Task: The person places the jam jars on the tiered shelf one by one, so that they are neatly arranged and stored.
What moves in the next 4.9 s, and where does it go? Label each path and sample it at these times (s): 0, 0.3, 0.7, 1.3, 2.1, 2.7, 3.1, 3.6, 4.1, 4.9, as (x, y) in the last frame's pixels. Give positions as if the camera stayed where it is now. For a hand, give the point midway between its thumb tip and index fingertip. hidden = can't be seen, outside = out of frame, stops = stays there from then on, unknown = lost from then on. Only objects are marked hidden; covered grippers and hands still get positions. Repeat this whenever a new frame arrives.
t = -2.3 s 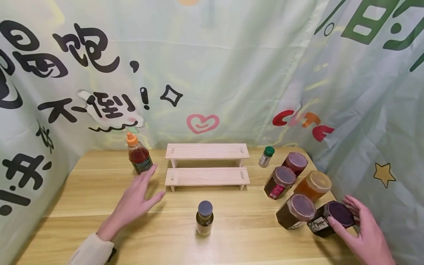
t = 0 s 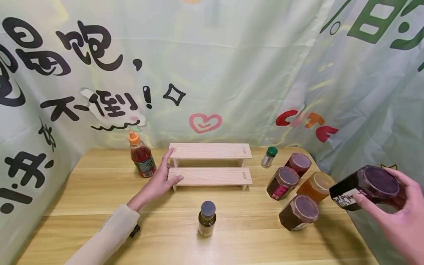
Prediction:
dark purple jam jar with white label: (363, 188) (350, 177) (329, 167) (292, 156) (245, 144) (216, 143) (205, 141) (200, 139) stops
right hand: (377, 183) (362, 171) (339, 161) (301, 150) (250, 137) (220, 136) (209, 134) (203, 132) (202, 131) (210, 130)

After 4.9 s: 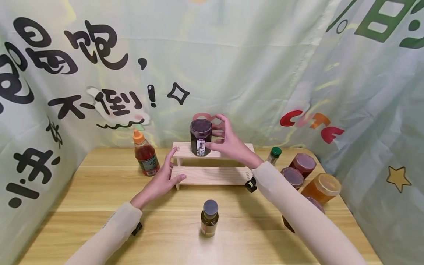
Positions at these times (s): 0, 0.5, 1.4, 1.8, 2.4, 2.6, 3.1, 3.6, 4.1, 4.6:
dark red jam jar with white and pink label: (301, 214) (301, 214) (301, 214) (301, 214) (301, 214) (301, 214) (301, 214) (311, 215) stops
right hand: (213, 129) (233, 128) (286, 141) (303, 158) (320, 189) (317, 198) (310, 210) (311, 211) (308, 212) (307, 208)

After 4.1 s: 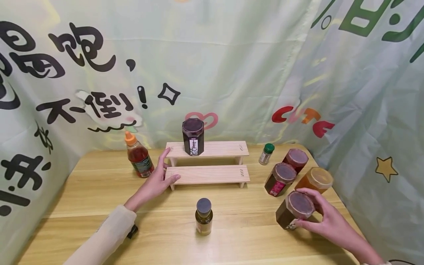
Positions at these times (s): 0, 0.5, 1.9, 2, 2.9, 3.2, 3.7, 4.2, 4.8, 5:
dark red jam jar with white and pink label: (295, 211) (292, 208) (260, 165) (257, 163) (236, 144) (233, 142) (228, 138) stops
right hand: (301, 206) (300, 202) (269, 160) (266, 157) (244, 138) (240, 136) (234, 132) (233, 130) stops

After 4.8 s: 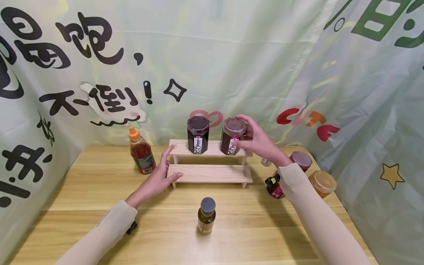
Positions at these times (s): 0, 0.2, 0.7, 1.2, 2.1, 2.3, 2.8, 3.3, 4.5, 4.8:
dark jam jar with bright pink label: (277, 188) (277, 188) (277, 188) (277, 188) (277, 188) (277, 188) (277, 188) (277, 188) (288, 184) (289, 185)
right hand: (238, 129) (237, 129) (237, 129) (242, 128) (273, 139) (284, 141) (295, 155) (294, 168) (290, 178) (291, 178)

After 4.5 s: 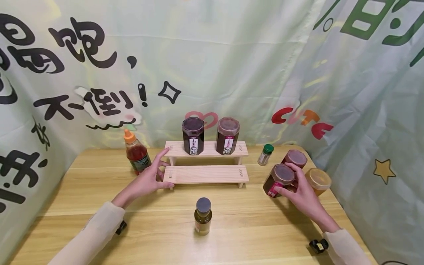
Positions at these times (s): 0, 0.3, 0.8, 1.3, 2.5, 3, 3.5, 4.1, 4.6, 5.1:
dark jam jar with bright pink label: (279, 181) (279, 182) (279, 181) (273, 175) (224, 170) (208, 168) (194, 169) (188, 167) (184, 165) (181, 164)
right hand: (285, 176) (286, 176) (287, 175) (281, 170) (231, 166) (213, 165) (198, 164) (191, 163) stops

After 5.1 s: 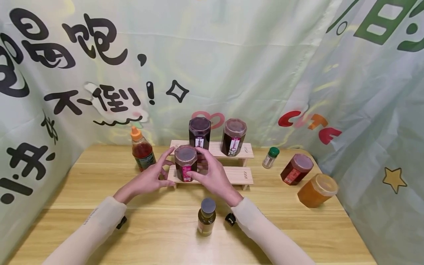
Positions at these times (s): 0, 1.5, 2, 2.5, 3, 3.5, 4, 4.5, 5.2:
right hand: (194, 161) (214, 162) (248, 157) (294, 154) (336, 162) (343, 174) (331, 184) (326, 185) (326, 189)

